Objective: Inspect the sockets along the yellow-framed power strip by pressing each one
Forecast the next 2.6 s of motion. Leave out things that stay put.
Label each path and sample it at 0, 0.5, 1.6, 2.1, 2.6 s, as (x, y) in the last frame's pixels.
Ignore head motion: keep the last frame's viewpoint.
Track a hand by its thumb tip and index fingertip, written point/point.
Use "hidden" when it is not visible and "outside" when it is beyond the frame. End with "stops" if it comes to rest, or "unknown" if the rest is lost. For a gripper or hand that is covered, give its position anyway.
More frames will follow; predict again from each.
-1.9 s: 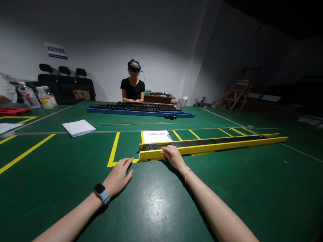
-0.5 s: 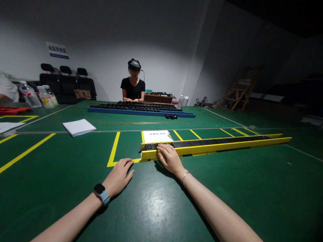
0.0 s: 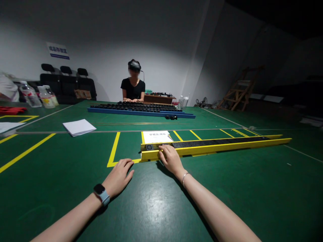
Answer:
right hand: (161, 153)/(159, 148) (163, 151)/(162, 147) (158, 157)/(155, 148) (161, 153)/(160, 145) (164, 150)/(165, 143)

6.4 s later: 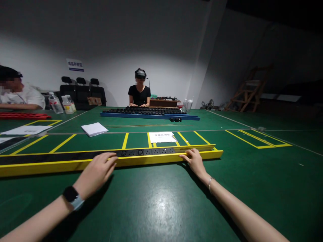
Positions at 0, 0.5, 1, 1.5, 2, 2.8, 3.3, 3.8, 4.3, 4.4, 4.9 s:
yellow-framed power strip: (93, 160) (90, 163) (91, 163) (97, 161) (100, 158) (102, 157) stops
left hand: (115, 164)/(117, 159) (129, 159)/(121, 153) (130, 159)/(121, 153) (135, 162)/(134, 149) stops
right hand: (181, 155)/(184, 155) (182, 156)/(187, 157) (181, 156)/(186, 155) (167, 158)/(165, 147) (168, 158)/(164, 149) (170, 158)/(164, 150) (172, 156)/(167, 149) (177, 154)/(172, 150) (176, 153)/(172, 153) stops

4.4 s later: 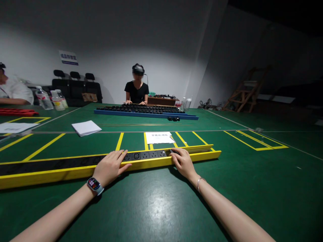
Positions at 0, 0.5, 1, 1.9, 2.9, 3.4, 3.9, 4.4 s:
right hand: (173, 156)/(170, 155) (175, 155)/(172, 155) (175, 154)/(172, 155) (178, 152)/(176, 155) (179, 154)/(176, 154) (170, 161)/(165, 155) (165, 164)/(159, 157) (165, 163)/(160, 156)

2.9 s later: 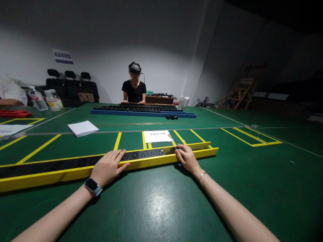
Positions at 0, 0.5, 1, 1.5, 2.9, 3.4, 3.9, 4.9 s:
right hand: (177, 153)/(174, 152) (168, 160)/(163, 154) (164, 163)/(157, 156) (164, 162)/(158, 155) (166, 158)/(164, 155) (167, 158)/(164, 154) (165, 163)/(160, 155) (166, 161)/(160, 156)

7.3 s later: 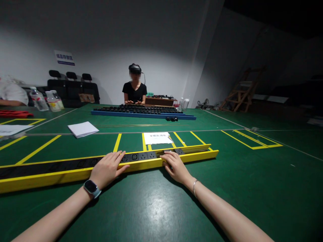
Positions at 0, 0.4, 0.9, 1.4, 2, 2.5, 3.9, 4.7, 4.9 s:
right hand: (166, 163)/(160, 157) (166, 163)/(160, 158) (166, 163)/(160, 158) (163, 166)/(155, 157) (160, 169)/(152, 159) (161, 168)/(153, 159) (164, 164)/(156, 158) (167, 163)/(158, 156) (167, 164)/(159, 158)

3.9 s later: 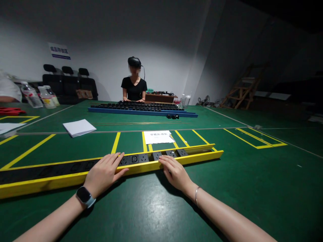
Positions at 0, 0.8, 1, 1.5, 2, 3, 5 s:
yellow-framed power strip: (82, 173) (84, 171) (81, 173) (80, 174) (84, 173) (84, 173) (75, 177)
left hand: (126, 171)/(124, 154) (125, 171)/(123, 155) (125, 171)/(123, 155) (125, 171)/(123, 155) (125, 171)/(123, 155) (125, 171)/(123, 155) (47, 169)/(54, 164)
right hand: (166, 168)/(157, 161) (169, 167)/(160, 159) (169, 167)/(161, 160) (170, 167)/(162, 160) (170, 167)/(163, 160) (170, 166)/(163, 160) (173, 166)/(166, 161)

